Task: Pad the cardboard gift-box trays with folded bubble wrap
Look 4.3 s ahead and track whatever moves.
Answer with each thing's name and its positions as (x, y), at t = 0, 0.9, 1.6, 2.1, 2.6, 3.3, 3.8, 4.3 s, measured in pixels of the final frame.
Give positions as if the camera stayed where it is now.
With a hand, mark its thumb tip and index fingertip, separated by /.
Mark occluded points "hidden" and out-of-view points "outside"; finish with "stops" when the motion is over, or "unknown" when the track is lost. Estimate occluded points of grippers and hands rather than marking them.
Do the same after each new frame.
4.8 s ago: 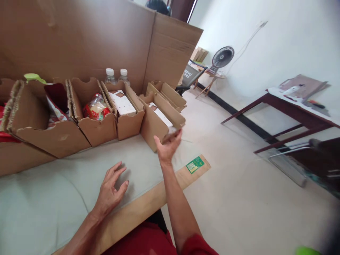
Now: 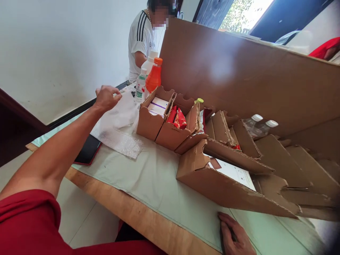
bubble wrap strip: (120, 113) (173, 244) (204, 228) (204, 228) (204, 228) (199, 223) (193, 221) (168, 205)
right hand: (223, 220)/(219, 215) outside/(194, 200) (297, 246)/(289, 237) (249, 207)/(257, 200) (249, 218)/(245, 204) (193, 238)/(189, 218) (240, 244)/(238, 231) outside/(181, 231)

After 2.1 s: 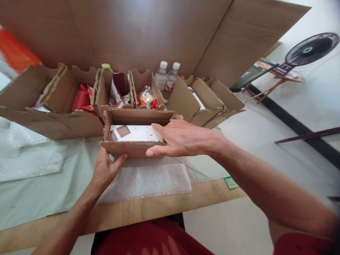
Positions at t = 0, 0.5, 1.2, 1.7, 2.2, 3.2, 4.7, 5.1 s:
bubble wrap strip: (144, 181) (144, 181) (145, 180) (140, 182) (108, 188) (101, 171) (105, 180) (103, 198)
right hand: (143, 153)/(159, 141) (167, 155)/(168, 145) (140, 196)/(135, 183) (177, 173)/(175, 165) (131, 223)/(124, 200) (120, 206)/(109, 204) (113, 198)/(107, 188) (110, 201)/(108, 195)

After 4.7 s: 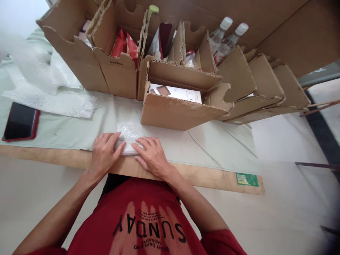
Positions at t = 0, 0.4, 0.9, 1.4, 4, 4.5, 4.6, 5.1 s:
cardboard tray with white windowed box: (182, 98) (182, 98) (182, 98) (182, 98) (225, 112) (197, 139) (197, 137) (232, 125)
bubble wrap strip: (129, 139) (127, 152) (140, 163) (239, 91) (224, 154) stops
left hand: (122, 143)/(120, 136) (128, 156)/(130, 147) (139, 160)/(136, 150) (142, 146)/(141, 141) (181, 142)/(168, 115) (169, 145)/(161, 125) (174, 142)/(165, 121) (210, 142)/(206, 122)
right hand: (134, 155)/(130, 145) (136, 155)/(133, 150) (150, 168)/(151, 158) (276, 100)/(274, 84) (250, 149)/(253, 140) (226, 182)/(236, 140) (222, 177)/(232, 138) (219, 155)/(253, 148)

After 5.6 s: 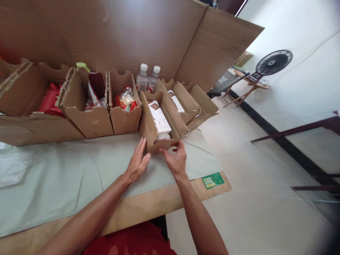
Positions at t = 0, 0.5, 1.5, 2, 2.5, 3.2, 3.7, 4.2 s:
cardboard tray with white windowed box: (160, 122) (155, 107) (150, 98) stops
cardboard tray with snack bag: (125, 102) (125, 102) (127, 129) (152, 167) (144, 133) (141, 134) stops
bubble wrap strip: (15, 169) (15, 169) (15, 169) (15, 169) (15, 169) outside (23, 193) (109, 194)
left hand: (150, 154)/(146, 139) (151, 156)/(146, 140) (112, 180)/(111, 166) (124, 183)/(118, 165) (123, 159)/(115, 142) (101, 228)/(113, 206) (20, 214)/(38, 200) (100, 193)/(103, 181)
right hand: (160, 147)/(171, 143) (157, 130)/(160, 136) (145, 147)/(141, 148) (177, 193)/(179, 176) (162, 152)/(162, 148) (28, 176)/(16, 174) (68, 196)/(61, 196) (120, 215)/(122, 185)

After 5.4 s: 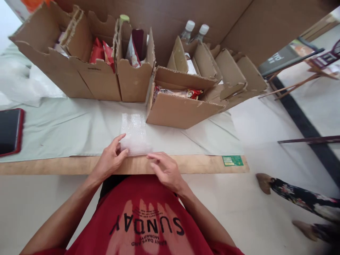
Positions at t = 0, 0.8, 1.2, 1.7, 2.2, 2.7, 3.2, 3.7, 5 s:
cardboard tray with snack bag: (182, 99) (182, 99) (182, 99) (182, 99) (182, 99) (182, 99) (183, 99) (182, 98) (174, 108)
bubble wrap strip: (134, 136) (136, 138) (136, 142) (132, 145) (149, 154) (183, 140) (248, 81) (195, 114) hidden
left hand: (127, 149)/(126, 135) (128, 143)/(130, 138) (129, 146)/(132, 139) (130, 148)/(125, 139) (152, 156)/(149, 152) (177, 139)/(188, 119) (176, 110)/(185, 107) (176, 109)/(185, 108) (160, 125)/(153, 109)
right hand: (150, 162)/(144, 153) (140, 152)/(136, 146) (140, 152)/(137, 145) (139, 147)/(135, 143) (153, 159)/(151, 155) (181, 143)/(177, 131) (247, 85)/(246, 79) (206, 112)/(200, 114) (198, 123)/(198, 119)

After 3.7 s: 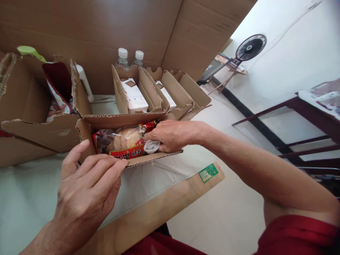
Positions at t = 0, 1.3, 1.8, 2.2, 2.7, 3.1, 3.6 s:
cardboard tray with snack bag: (126, 140) (127, 147) (171, 123) (167, 91) (111, 164) (122, 154) (133, 145)
bubble wrap strip: (151, 147) hidden hidden hidden hidden (145, 176) (145, 176)
left hand: (116, 167)/(127, 164) (106, 187)/(93, 162) (100, 241)/(38, 182) unknown
right hand: (161, 145)/(156, 147) (154, 165)/(157, 152) (230, 189)/(206, 147) (237, 154)/(213, 107) (150, 186)/(151, 164) unknown

